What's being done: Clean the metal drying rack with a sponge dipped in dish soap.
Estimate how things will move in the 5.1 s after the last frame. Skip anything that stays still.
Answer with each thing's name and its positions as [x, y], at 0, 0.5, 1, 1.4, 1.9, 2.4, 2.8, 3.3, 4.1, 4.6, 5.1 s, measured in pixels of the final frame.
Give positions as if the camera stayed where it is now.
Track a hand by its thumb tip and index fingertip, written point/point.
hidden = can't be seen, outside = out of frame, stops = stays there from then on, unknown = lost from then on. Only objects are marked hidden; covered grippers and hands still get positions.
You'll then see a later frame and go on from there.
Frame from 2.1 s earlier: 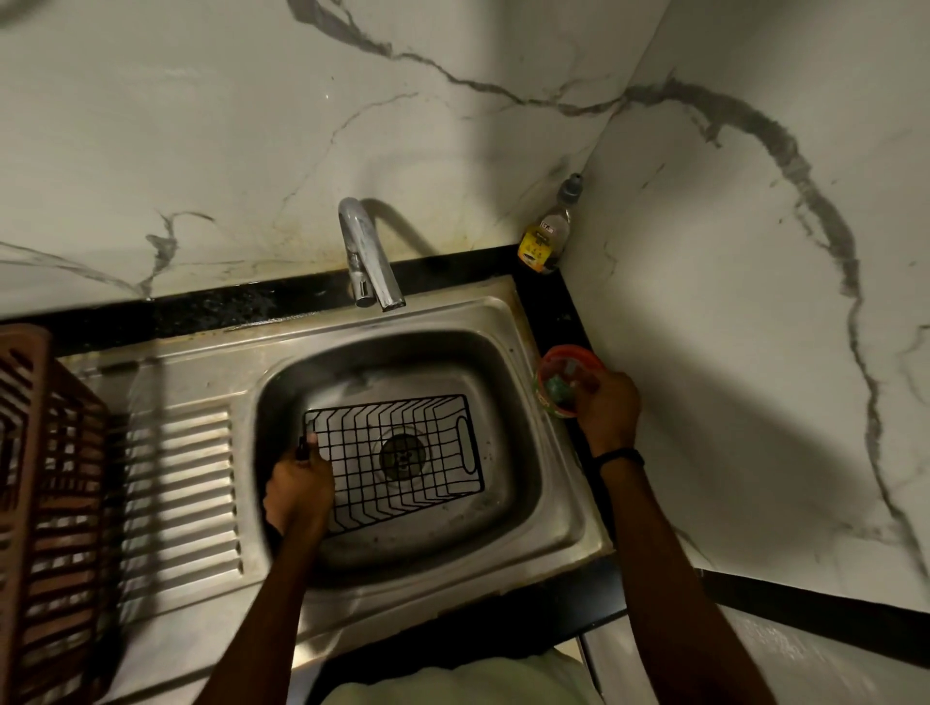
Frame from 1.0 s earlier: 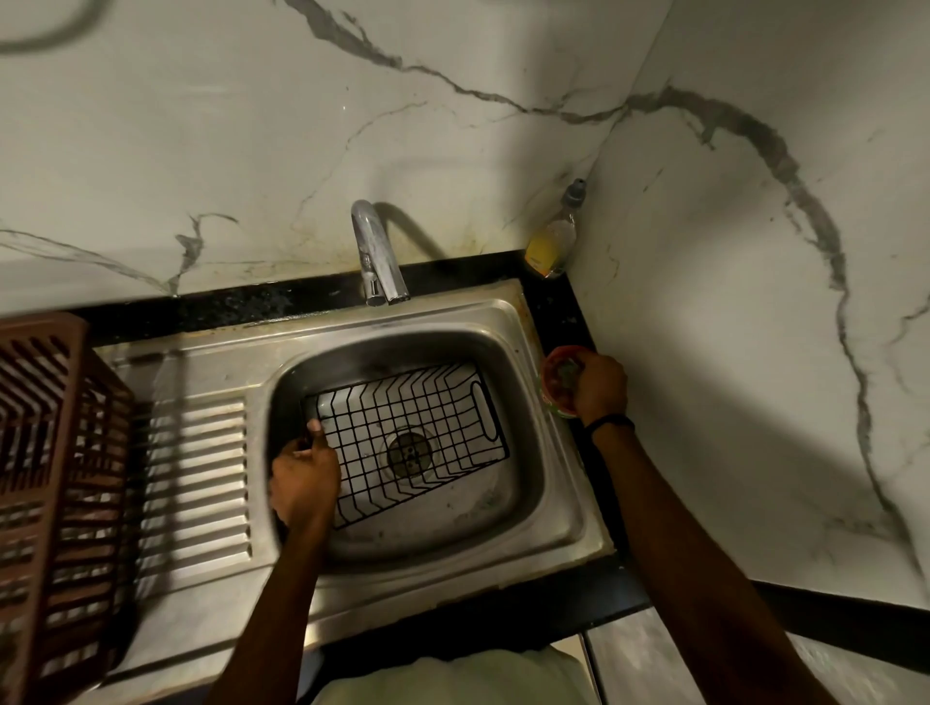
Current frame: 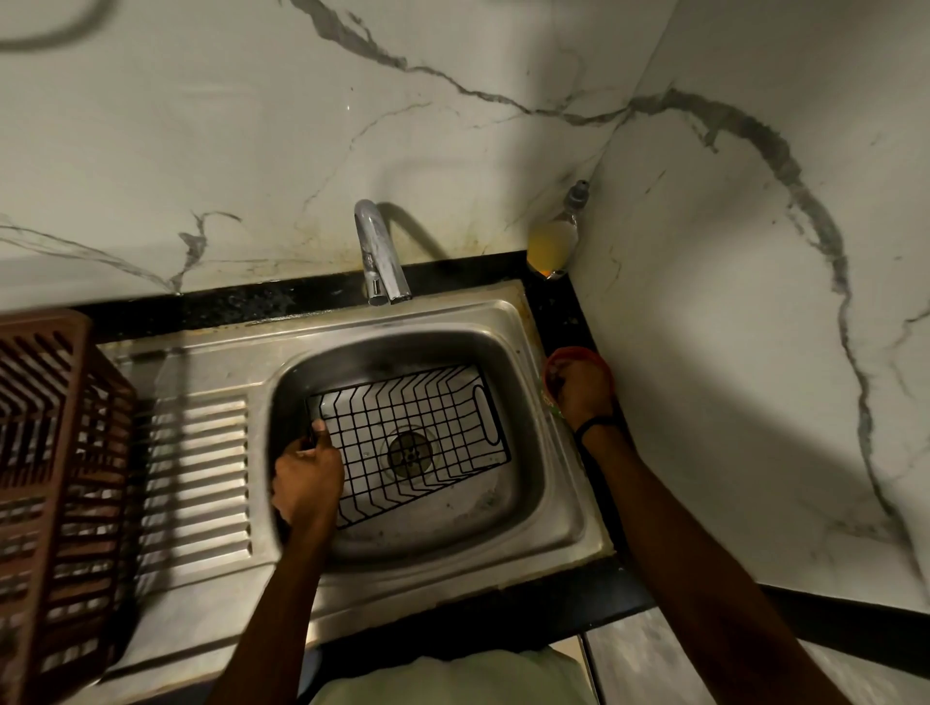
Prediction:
black wire drying rack: [410, 440] [411, 442] [410, 439] [399, 442] [371, 440] [351, 414] [358, 403] [365, 393] [378, 396] [385, 405] [400, 397]
small green sponge: [557, 381] [565, 376] [558, 375] [549, 377] [570, 362] [567, 395] [469, 396] [417, 429] [368, 459] [374, 467] [327, 424]
left hand: [315, 420]/[320, 448] [316, 415]/[325, 444] [312, 418]/[323, 447] [295, 427]/[302, 448] [259, 425]/[272, 444] [248, 412]/[261, 426] [255, 404]/[267, 414] [273, 404]/[282, 410] [283, 411]/[292, 415] [279, 408]/[281, 406] [284, 397]/[298, 395]
right hand: [562, 379]/[552, 384] [564, 378]/[563, 369] [553, 381]/[545, 367] [554, 379]/[548, 379] [552, 372]/[553, 364] [562, 382]/[560, 379] [460, 407]/[468, 395] [418, 446]/[405, 420] [397, 470]/[376, 448] [383, 464]/[367, 450] [332, 447]/[322, 439]

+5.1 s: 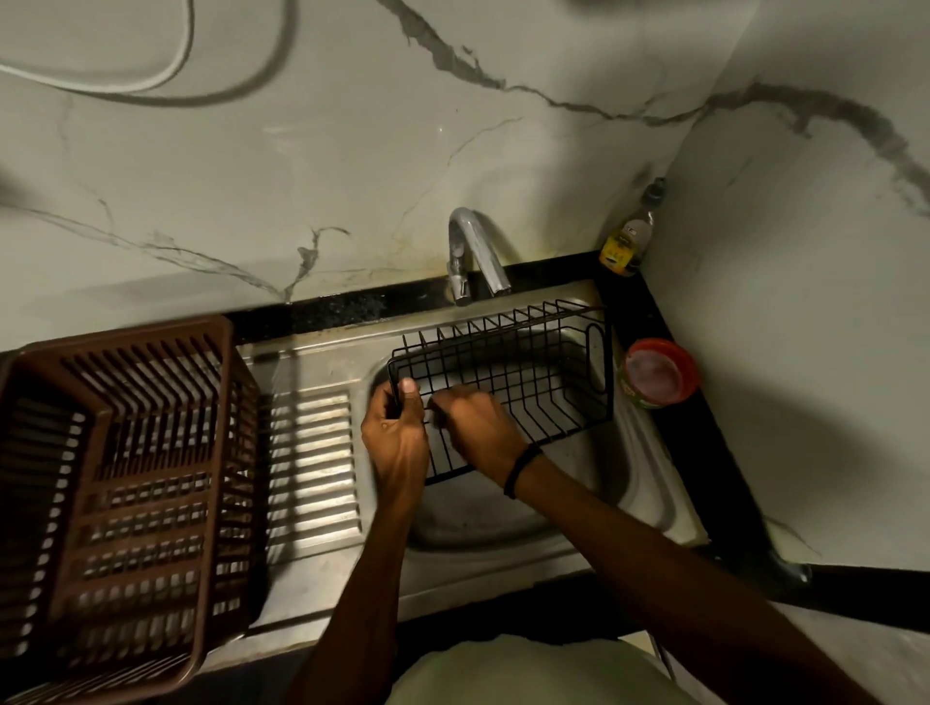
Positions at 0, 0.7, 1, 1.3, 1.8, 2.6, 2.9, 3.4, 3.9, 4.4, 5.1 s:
black wire drying rack: [501, 382] [487, 387] [496, 395] [500, 396] [496, 392] [481, 402] [466, 407] [467, 403] [461, 409] [467, 408] [468, 401]
small green sponge: [434, 408] [462, 439] [460, 456] [491, 421] [488, 421] [493, 423] [497, 413] [499, 432] [544, 436] [635, 370] [636, 372]
left hand: [403, 381]/[410, 382] [408, 378]/[397, 379] [426, 385]/[417, 380] [434, 390]/[418, 376] [418, 383]/[405, 377] [402, 396]/[395, 389] [386, 405]/[384, 406] [388, 402]/[379, 393] [389, 398]/[384, 395] [381, 401]/[388, 400] [375, 402]/[392, 408]
right hand: [440, 429]/[429, 423] [478, 448]/[459, 438] [474, 463]/[456, 440] [496, 432]/[490, 408] [498, 444]/[484, 428] [502, 442]/[489, 435] [510, 427]/[497, 420] [513, 439]/[502, 432] [563, 437]/[543, 423] [632, 377]/[628, 367] [636, 389]/[635, 377]

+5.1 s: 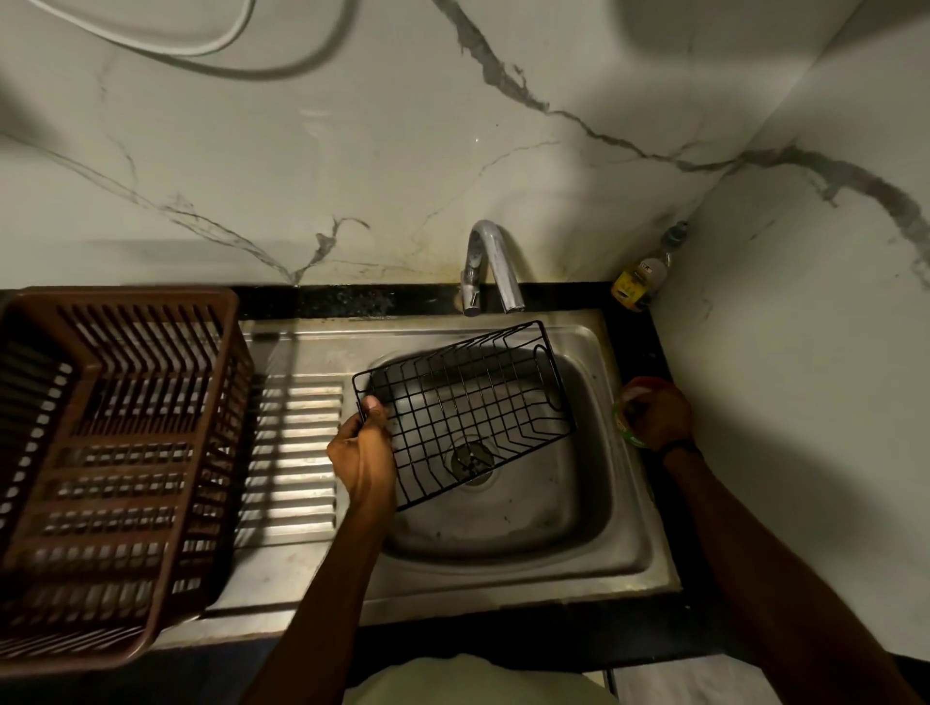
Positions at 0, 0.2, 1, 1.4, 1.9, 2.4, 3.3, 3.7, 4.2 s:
black wire drying rack: [464, 413] [464, 412] [483, 420] [481, 428] [483, 420] [478, 422] [470, 420] [466, 419] [460, 415]
small green sponge: [632, 408] [640, 410] [464, 388] [417, 415] [408, 423] [471, 386] [507, 367] [500, 381] [458, 421]
left hand: [371, 400]/[387, 408] [373, 400]/[388, 409] [385, 392]/[403, 403] [386, 382]/[404, 394] [385, 378]/[403, 394] [388, 388]/[401, 394] [390, 389]/[403, 396] [385, 389]/[396, 394] [394, 385]/[400, 397]
right hand: [630, 426]/[631, 413] [635, 415]/[634, 402] [466, 392]/[464, 373] [416, 419]/[420, 418] [416, 431]/[407, 427] [475, 388]/[477, 383] [491, 375]/[500, 371] [487, 392]/[490, 387] [459, 418]/[459, 421]

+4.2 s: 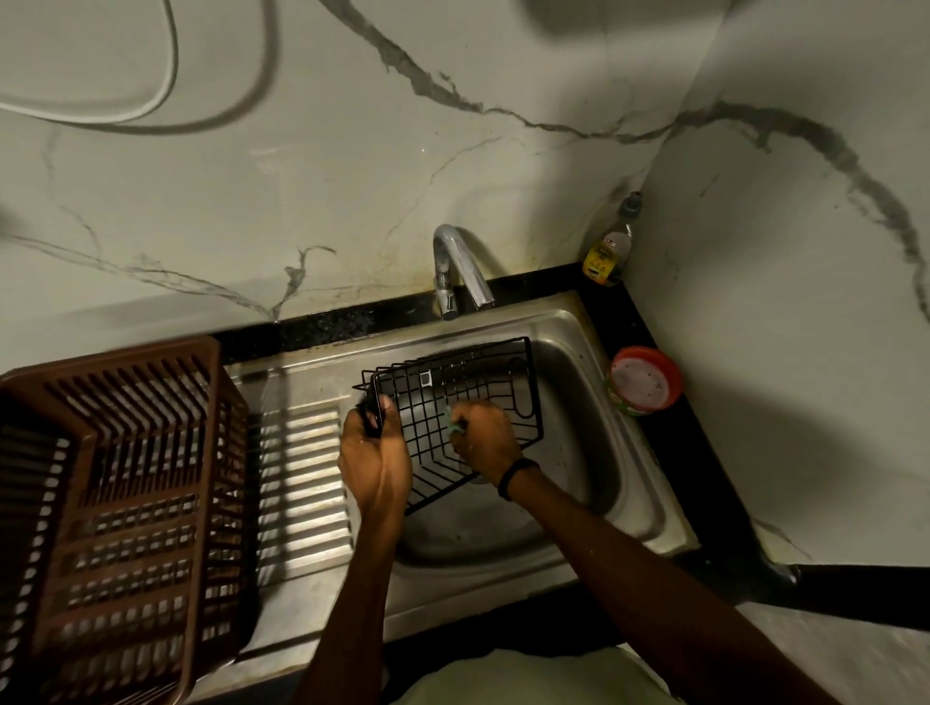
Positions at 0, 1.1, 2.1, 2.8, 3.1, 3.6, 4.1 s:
black wire drying rack: [452, 416] [436, 423] [429, 382] [423, 395] [422, 388] [424, 393] [440, 395]
small green sponge: [455, 423] [529, 410] [522, 411] [446, 418] [436, 441] [445, 482] [446, 464]
left hand: [383, 399]/[391, 409] [386, 390]/[380, 413] [409, 410]/[380, 408] [380, 418]/[375, 399] [379, 413]/[367, 387] [379, 411]/[368, 390] [394, 413]/[387, 386]
right hand: [454, 420]/[455, 423] [514, 415]/[525, 414] [509, 422]/[516, 412] [461, 451]/[445, 438] [458, 467]/[436, 459] [467, 486]/[445, 484] [466, 481]/[447, 474]

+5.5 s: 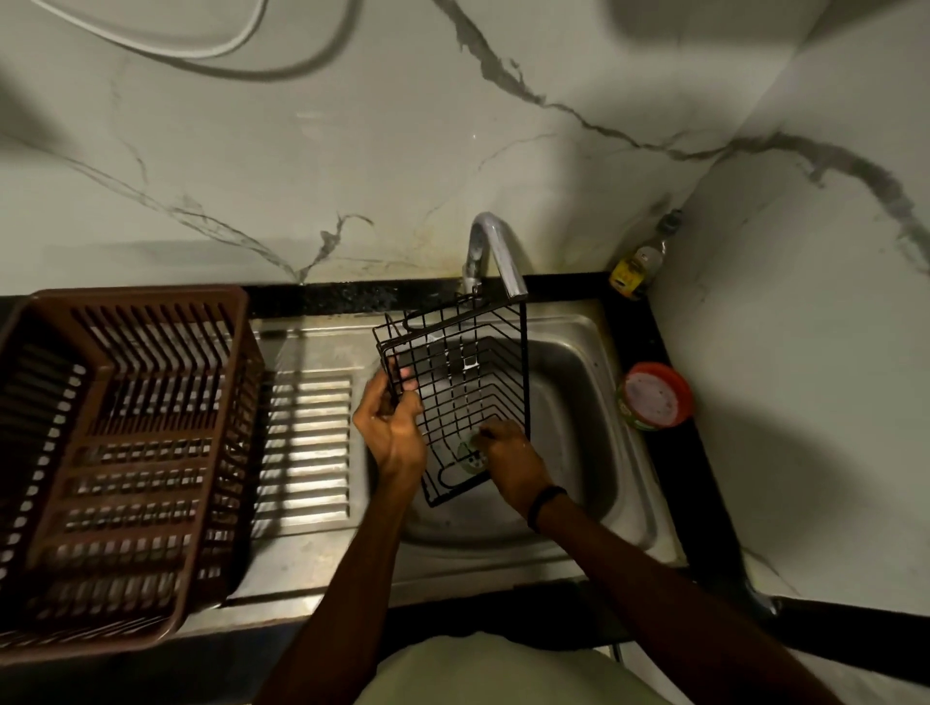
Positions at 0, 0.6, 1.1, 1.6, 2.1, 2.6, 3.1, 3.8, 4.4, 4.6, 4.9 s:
black wire drying rack: [458, 390] [470, 394] [449, 391] [449, 395] [443, 391] [444, 387] [445, 391] [463, 418] [490, 397] [460, 398] [462, 399]
small green sponge: [478, 440] [478, 433] [492, 439] [443, 488] [475, 449] [440, 484] [479, 454] [520, 438] [496, 426] [492, 425] [506, 443]
left hand: [413, 391]/[406, 372] [428, 392]/[411, 371] [413, 394]/[400, 366] [409, 398]/[403, 371] [405, 397]/[397, 367] [409, 397]/[397, 373] [412, 400]/[393, 378] [451, 381]/[413, 364] [450, 437]/[425, 466] [453, 453]/[463, 469] [430, 464]/[450, 463]
right hand: [480, 449]/[480, 451] [483, 458]/[478, 443] [492, 448]/[487, 435] [463, 493]/[443, 482] [499, 472]/[480, 454] [460, 493]/[450, 486] [500, 473]/[482, 461] [497, 437]/[500, 443] [478, 433]/[477, 429] [469, 424]/[469, 426] [475, 437]/[480, 440]

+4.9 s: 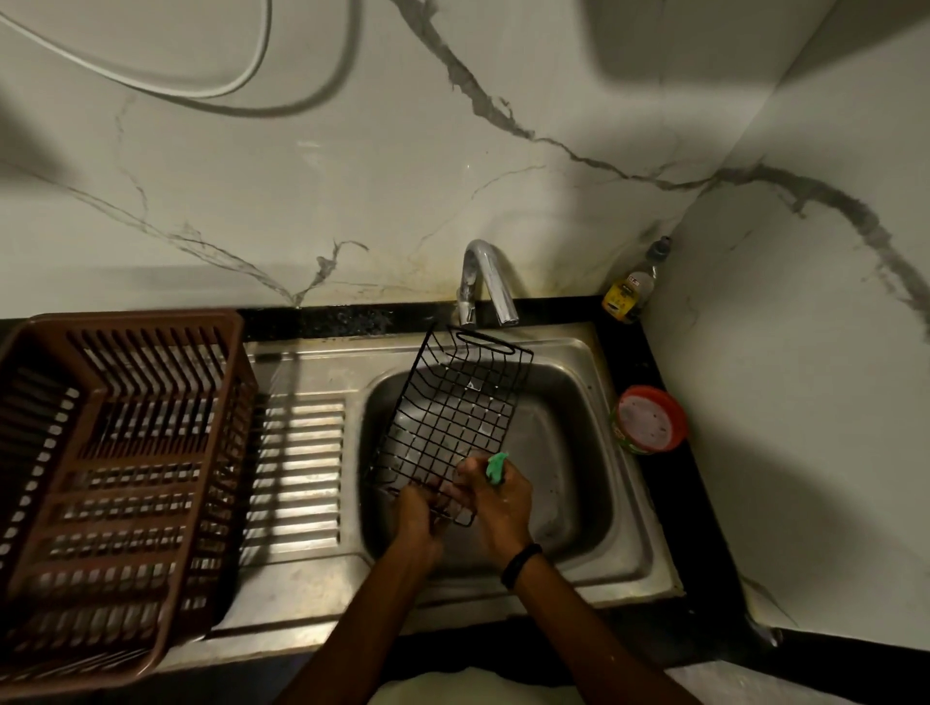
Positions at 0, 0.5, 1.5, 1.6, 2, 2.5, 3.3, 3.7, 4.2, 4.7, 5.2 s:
black wire drying rack: [453, 422] [468, 453] [470, 425] [471, 426] [472, 423] [479, 425] [491, 433] [489, 439] [483, 443] [496, 446] [475, 437]
small green sponge: [497, 467] [600, 446] [624, 415] [626, 415] [660, 407] [505, 422] [429, 475] [428, 491] [451, 501] [468, 473] [461, 482]
left hand: [421, 488]/[442, 487] [398, 454]/[397, 458] [413, 469]/[413, 449] [415, 467]/[411, 446] [418, 464]/[414, 439] [407, 454]/[411, 428] [412, 438]/[413, 428] [413, 435]/[413, 426] [398, 425]/[402, 427] [405, 421]/[413, 425] [390, 415]/[396, 436]
right hand: [466, 460]/[472, 463] [581, 449]/[584, 450] [623, 425]/[625, 423] [625, 430]/[628, 422] [645, 408]/[668, 413] [500, 429]/[498, 424] [441, 490]/[428, 489] [455, 497]/[436, 490] [466, 489]/[454, 480] [472, 478]/[462, 466] [481, 493]/[464, 486]

